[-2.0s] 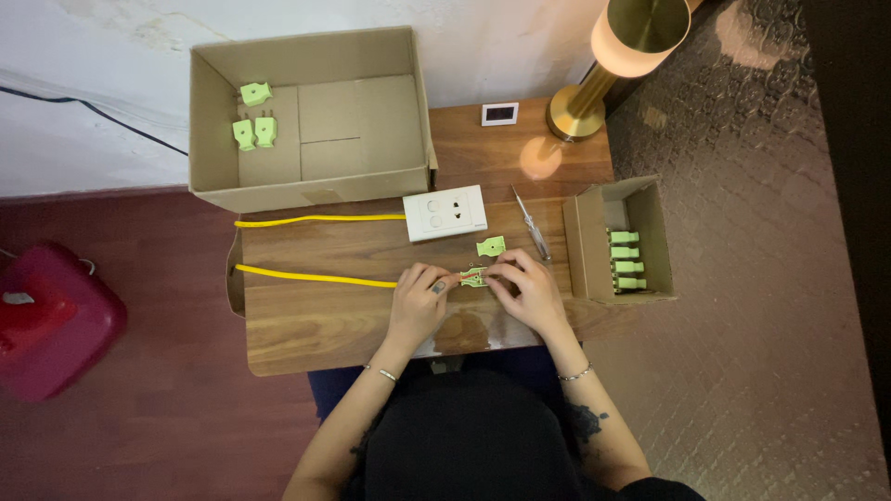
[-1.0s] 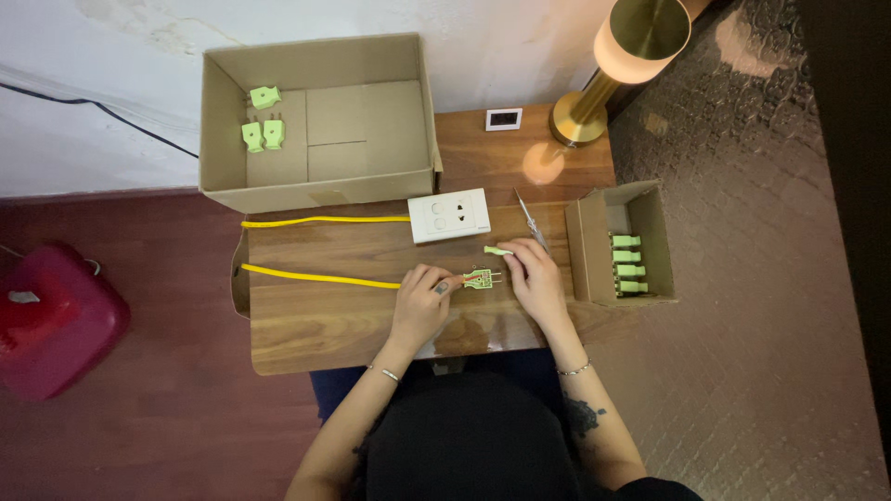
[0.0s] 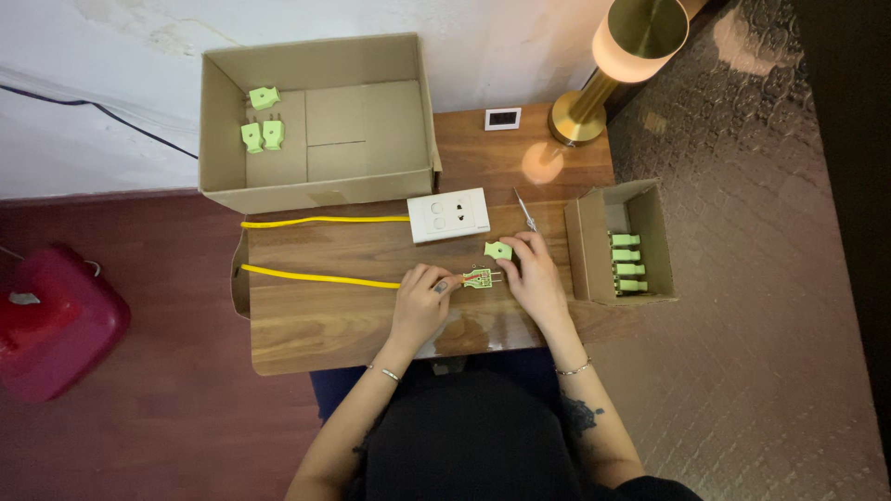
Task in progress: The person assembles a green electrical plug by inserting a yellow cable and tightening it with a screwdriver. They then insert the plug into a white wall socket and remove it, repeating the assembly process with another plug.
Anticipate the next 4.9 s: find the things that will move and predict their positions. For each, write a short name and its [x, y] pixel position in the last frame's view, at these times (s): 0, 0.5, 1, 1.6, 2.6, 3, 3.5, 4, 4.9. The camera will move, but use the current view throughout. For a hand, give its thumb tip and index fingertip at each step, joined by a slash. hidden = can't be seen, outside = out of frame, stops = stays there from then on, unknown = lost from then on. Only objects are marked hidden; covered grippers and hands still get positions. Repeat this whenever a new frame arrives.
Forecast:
green plug cover: [498, 250] [483, 275] [478, 279] stops
left hand: [455, 282]/[461, 282] [456, 282]/[461, 282] [458, 283]/[460, 282] [457, 282]/[461, 282] [469, 288]/[465, 278] [478, 292]/[478, 278] [477, 286]/[472, 285] [474, 290]/[472, 293] [460, 274]/[469, 272]
right hand: [499, 261]/[502, 241] [484, 285]/[485, 264] [479, 288]/[479, 268] [479, 289]/[479, 269] [479, 294]/[483, 279] [482, 291]/[484, 277] [488, 287]/[490, 282] [484, 291]/[486, 281] [483, 289]/[484, 275]

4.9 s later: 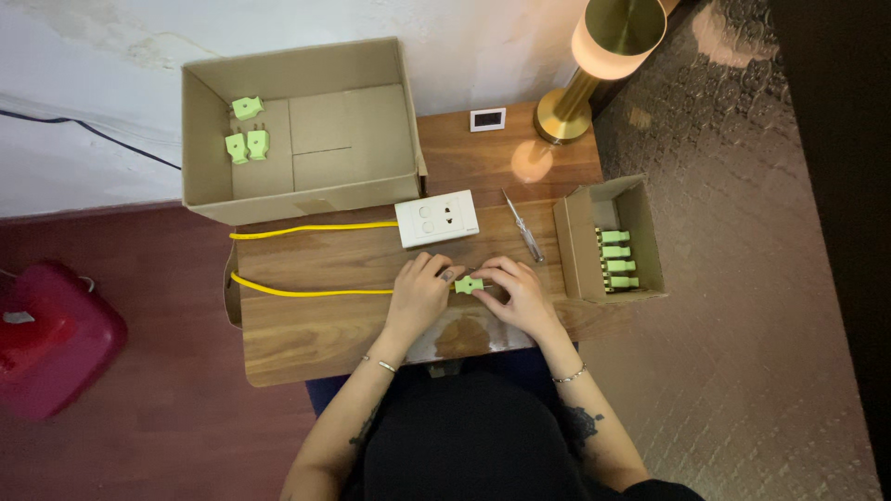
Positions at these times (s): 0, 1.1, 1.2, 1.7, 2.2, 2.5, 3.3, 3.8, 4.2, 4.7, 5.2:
green plug body with prongs: [469, 287] [472, 286] [474, 285] [477, 284] [477, 285] [477, 285] [474, 287] [473, 289] [457, 262] stops
green plug cover: [469, 285] [472, 285] [474, 284] [477, 284] [477, 284] [477, 284] [474, 286] [473, 288] [457, 261] stops
left hand: [450, 277]/[459, 274] [458, 279]/[456, 275] [464, 285]/[462, 281] [469, 289]/[467, 285] [468, 296]/[466, 285] [468, 298]/[466, 288] [459, 296]/[464, 291] [461, 299]/[465, 288] [456, 275]/[453, 264] stops
right hand: [473, 292]/[473, 277] [473, 292]/[473, 277] [474, 291]/[473, 278] [473, 291]/[474, 278] [473, 292]/[473, 277] [473, 292]/[474, 278] [474, 297]/[472, 276] [474, 294]/[478, 271] [480, 274]/[479, 264] stops

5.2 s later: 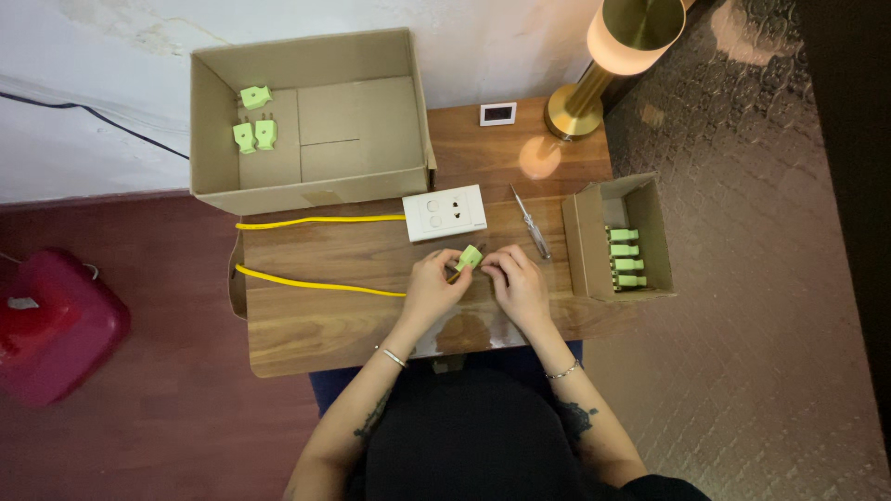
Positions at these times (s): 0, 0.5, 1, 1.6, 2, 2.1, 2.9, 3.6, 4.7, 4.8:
clear-handled screwdriver: [532, 227] [532, 227] [532, 227] [532, 227] [532, 227] [532, 227] [532, 227] [532, 227] [535, 267] [528, 274]
right hand: [485, 266]/[485, 266] [482, 267]/[486, 266] [481, 267]/[485, 266] [482, 268]/[485, 265] [484, 268]/[484, 265] [485, 268]/[485, 265] [481, 270]/[481, 265] [510, 258]/[511, 242] [541, 278]/[544, 268] [536, 286]/[538, 277]

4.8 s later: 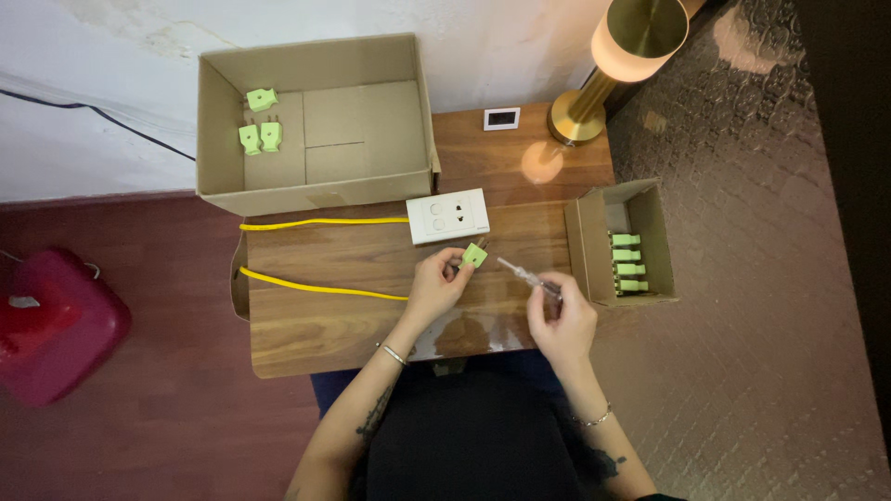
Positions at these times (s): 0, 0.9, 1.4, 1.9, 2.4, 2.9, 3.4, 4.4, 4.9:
clear-handled screwdriver: [530, 278] [513, 283] [507, 283] stops
right hand: [538, 290]/[540, 281] [522, 292]/[522, 287] [513, 295]/[517, 288] [508, 292]/[509, 284] [504, 292]/[509, 287] [510, 296]/[514, 285] [505, 299]/[508, 285] [508, 290]/[512, 285] [509, 288]/[515, 284]

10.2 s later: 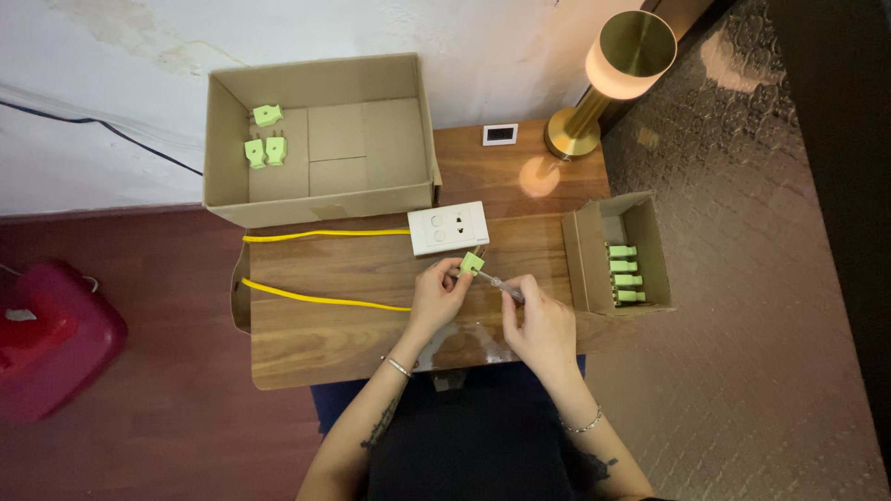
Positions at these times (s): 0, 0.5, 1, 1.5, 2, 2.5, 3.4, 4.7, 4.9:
clear-handled screwdriver: [501, 285] [500, 284] [502, 283] [501, 280] [500, 282] [500, 282] [500, 281] [528, 252] [528, 251]
right hand: [507, 300]/[509, 292] [503, 288]/[518, 296] [508, 295]/[509, 287] [505, 285]/[516, 287] [503, 294]/[507, 283] [503, 290]/[507, 285] [501, 285]/[509, 288] [528, 268]/[535, 264] [527, 269]/[535, 260]

